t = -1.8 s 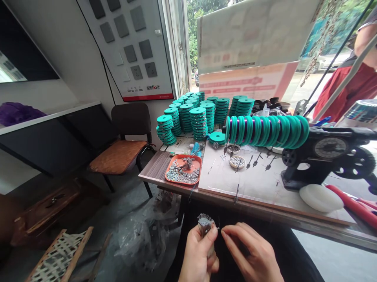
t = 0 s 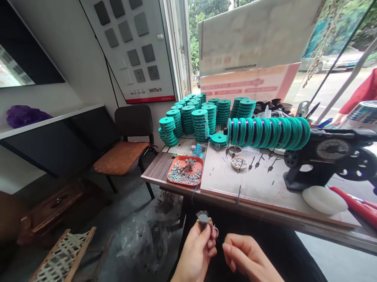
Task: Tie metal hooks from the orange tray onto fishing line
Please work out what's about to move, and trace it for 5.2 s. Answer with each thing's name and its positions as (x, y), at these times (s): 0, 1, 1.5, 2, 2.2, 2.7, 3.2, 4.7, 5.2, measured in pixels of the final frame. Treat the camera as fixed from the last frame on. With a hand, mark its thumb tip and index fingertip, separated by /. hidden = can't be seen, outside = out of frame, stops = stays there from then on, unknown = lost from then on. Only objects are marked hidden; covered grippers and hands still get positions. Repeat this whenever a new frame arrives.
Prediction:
bundle of blue-grey tipped metal hooks: (203, 219) (204, 228) (207, 229) (190, 215) (199, 227) (204, 229) (204, 229) (199, 229) (206, 228)
thin fishing line: (220, 243) (221, 228) (217, 232) (220, 240) (221, 243) (220, 241) (221, 242) (222, 234) (217, 239)
left hand: (213, 225)/(214, 225) (215, 225)/(212, 232) (218, 230)/(217, 234) (194, 214)/(196, 215) (210, 226)/(210, 234) (214, 231)/(214, 238) (213, 231)/(214, 238) (214, 228)/(208, 230) (216, 233)/(216, 235)
right hand: (222, 241)/(234, 267) (223, 229)/(230, 254) (219, 236)/(223, 245) unknown

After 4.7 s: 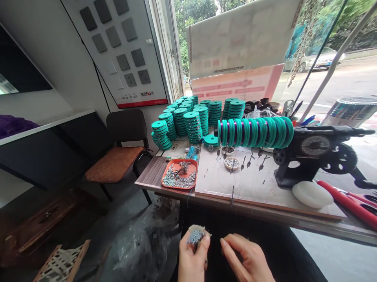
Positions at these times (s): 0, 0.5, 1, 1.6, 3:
bundle of blue-grey tipped metal hooks: (196, 236) (201, 234) (160, 211) (199, 233) (201, 238)
thin fishing line: (219, 238) (213, 245) (213, 246) (214, 247) (217, 236)
left hand: (209, 233)/(204, 236) (212, 239)/(212, 240) (184, 214)/(183, 216) (208, 232)/(210, 239) (212, 236)/(210, 243)
right hand: (220, 240)/(226, 262) (211, 247)/(219, 257) (222, 267)/(237, 281) (216, 250)/(218, 269) (220, 238)/(230, 258)

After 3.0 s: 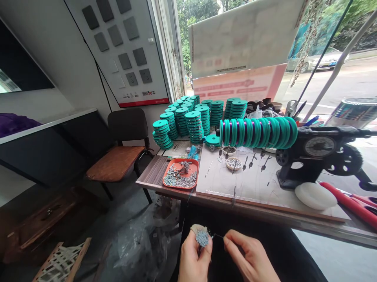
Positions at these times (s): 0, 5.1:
bundle of blue-grey tipped metal hooks: (202, 237) (199, 221)
bundle of dark metal hooks: (184, 168) (212, 218)
thin fishing line: (218, 236) (222, 210)
left hand: (213, 236)/(211, 242) (224, 227)/(223, 240)
right hand: (221, 238)/(231, 258) (225, 215)/(224, 223)

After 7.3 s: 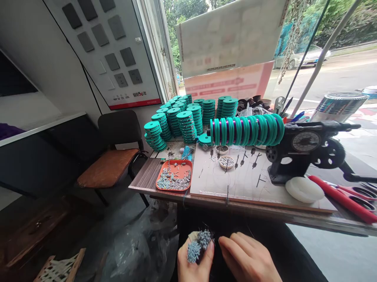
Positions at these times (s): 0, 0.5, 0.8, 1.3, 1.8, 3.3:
bundle of blue-grey tipped metal hooks: (194, 251) (191, 246) (193, 249) (168, 166) (179, 175) (192, 245)
bundle of dark metal hooks: (204, 238) (201, 234) (203, 238) (178, 167) (183, 167) (183, 167)
thin fishing line: (216, 239) (212, 244) (217, 262) (218, 226) (217, 233) (216, 241)
left hand: (210, 240)/(201, 237) (208, 243)/(202, 235) (204, 240)/(197, 228) (174, 175)/(174, 165) (185, 174)/(182, 175) (206, 237)/(206, 237)
right hand: (225, 242)/(220, 248) (214, 251)/(214, 247) (219, 259)/(240, 280) (225, 226)/(223, 243) (224, 232)/(222, 249) (218, 236)/(226, 256)

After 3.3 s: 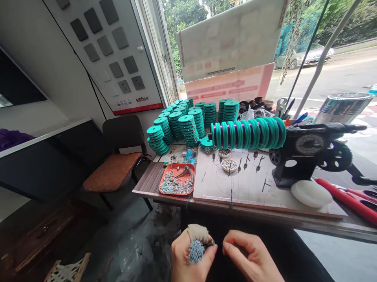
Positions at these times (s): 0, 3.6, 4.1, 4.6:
bundle of blue-grey tipped metal hooks: (196, 251) hidden (195, 236) (199, 245)
bundle of dark metal hooks: (186, 171) (186, 171) (211, 228) (212, 235)
thin fishing line: (221, 247) hidden (224, 232) (224, 238)
left hand: (211, 243)/(210, 243) (172, 152)/(170, 152) (224, 249)/(222, 251) (226, 240)/(223, 253)

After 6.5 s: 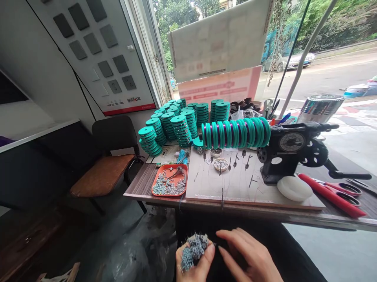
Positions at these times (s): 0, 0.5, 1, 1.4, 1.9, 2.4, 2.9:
bundle of blue-grey tipped metal hooks: hidden (147, 192) (163, 183) (198, 238) (202, 239) (198, 240) (194, 249)
bundle of dark metal hooks: hidden (155, 184) (172, 171) stops
thin fishing line: hidden hidden (216, 244) (217, 240) (216, 236) (215, 242) (214, 242)
right hand: (223, 248)/(217, 239) (222, 248)/(228, 265) (220, 242)/(224, 254) (220, 242)/(221, 253) (220, 239)/(219, 246) (224, 244)/(218, 252) (222, 243)/(216, 247)

